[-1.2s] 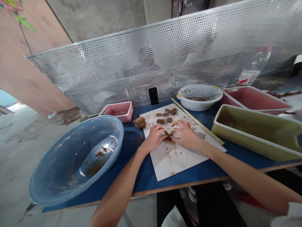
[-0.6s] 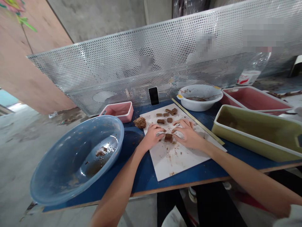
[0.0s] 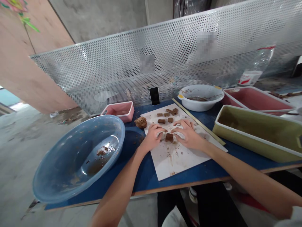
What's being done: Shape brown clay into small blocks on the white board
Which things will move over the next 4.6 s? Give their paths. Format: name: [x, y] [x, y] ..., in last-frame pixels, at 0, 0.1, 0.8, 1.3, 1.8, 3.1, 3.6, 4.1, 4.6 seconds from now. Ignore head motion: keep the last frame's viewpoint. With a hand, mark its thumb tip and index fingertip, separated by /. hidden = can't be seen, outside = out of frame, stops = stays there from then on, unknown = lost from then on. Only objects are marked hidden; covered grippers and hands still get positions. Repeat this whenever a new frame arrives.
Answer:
left hand: [162, 133]/[166, 133] [163, 133]/[167, 133] [157, 137]/[165, 137] stops
right hand: [176, 134]/[172, 134] [175, 134]/[173, 134] [181, 136]/[176, 138] [180, 136]/[175, 138] [179, 136]/[175, 139] [179, 136]/[175, 138] [178, 134]/[175, 136] [170, 141]/[172, 136] [171, 135]/[172, 136]

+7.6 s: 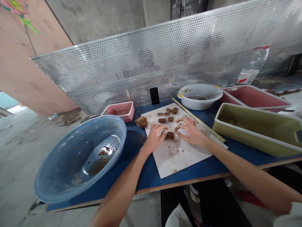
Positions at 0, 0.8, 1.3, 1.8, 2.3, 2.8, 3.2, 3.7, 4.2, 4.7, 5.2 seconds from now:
right hand: [176, 131]/[175, 132] [245, 115]/[245, 120] [192, 132]/[184, 128] [179, 143]/[171, 139] [179, 142]/[171, 139] [179, 143]/[170, 138] [179, 144]/[171, 137] [178, 144]/[170, 136] stops

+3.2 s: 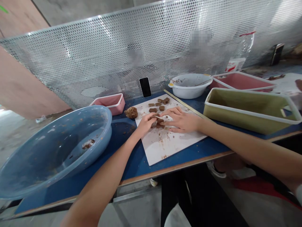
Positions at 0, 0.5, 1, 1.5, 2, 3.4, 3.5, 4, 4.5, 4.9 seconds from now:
right hand: [168, 131]/[161, 125] [168, 131]/[160, 124] [168, 132]/[160, 124] [168, 132]/[160, 124] [167, 132]/[159, 123] [168, 130]/[162, 124] [168, 131]/[161, 123] [168, 130]/[163, 125] [169, 126]/[164, 123] [169, 124]/[163, 120]

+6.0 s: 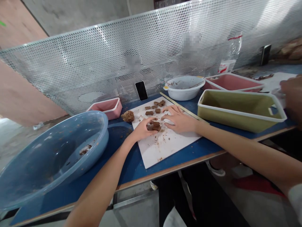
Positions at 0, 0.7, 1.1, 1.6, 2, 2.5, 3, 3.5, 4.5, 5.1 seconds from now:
left hand: [158, 132]/[157, 120] [159, 131]/[158, 120] [159, 131]/[157, 120] [157, 131]/[155, 117] [151, 125]/[152, 118] [155, 123]/[154, 123] [149, 119]/[151, 120] [148, 120]/[151, 121] [149, 122]/[152, 122] [155, 125]/[153, 121]
right hand: [164, 124]/[162, 121] [165, 124]/[162, 121] [165, 123]/[162, 121] [165, 123]/[162, 120] [165, 123]/[163, 121] [161, 124]/[161, 124] [155, 115]/[156, 115] [156, 125]/[159, 124] [155, 124]/[158, 125] [159, 118]/[162, 119]

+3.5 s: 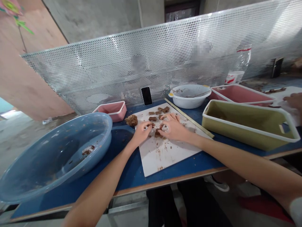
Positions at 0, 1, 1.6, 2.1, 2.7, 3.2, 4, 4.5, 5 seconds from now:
left hand: [151, 126]/[155, 127] [152, 128]/[155, 128] [158, 131]/[157, 127] [157, 131]/[157, 126] [151, 127]/[155, 125] stops
right hand: [159, 131]/[162, 131] [158, 130]/[161, 131] [163, 125]/[165, 126] [166, 129]/[170, 130] [159, 134]/[162, 131] [159, 135]/[162, 135] [158, 135]/[162, 137] unknown

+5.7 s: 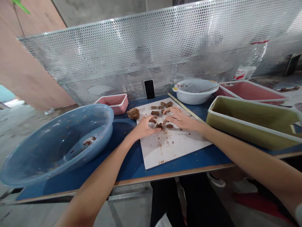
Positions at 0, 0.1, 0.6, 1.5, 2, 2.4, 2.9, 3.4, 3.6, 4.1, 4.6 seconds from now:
right hand: [166, 118]/[164, 125] [165, 120]/[162, 126] [166, 120]/[161, 127] [163, 123]/[162, 130] [164, 123]/[165, 131] [164, 123]/[164, 130] [163, 123]/[161, 130] [163, 124]/[162, 131] [163, 124]/[163, 132] [166, 118]/[162, 126] [166, 119]/[161, 126]

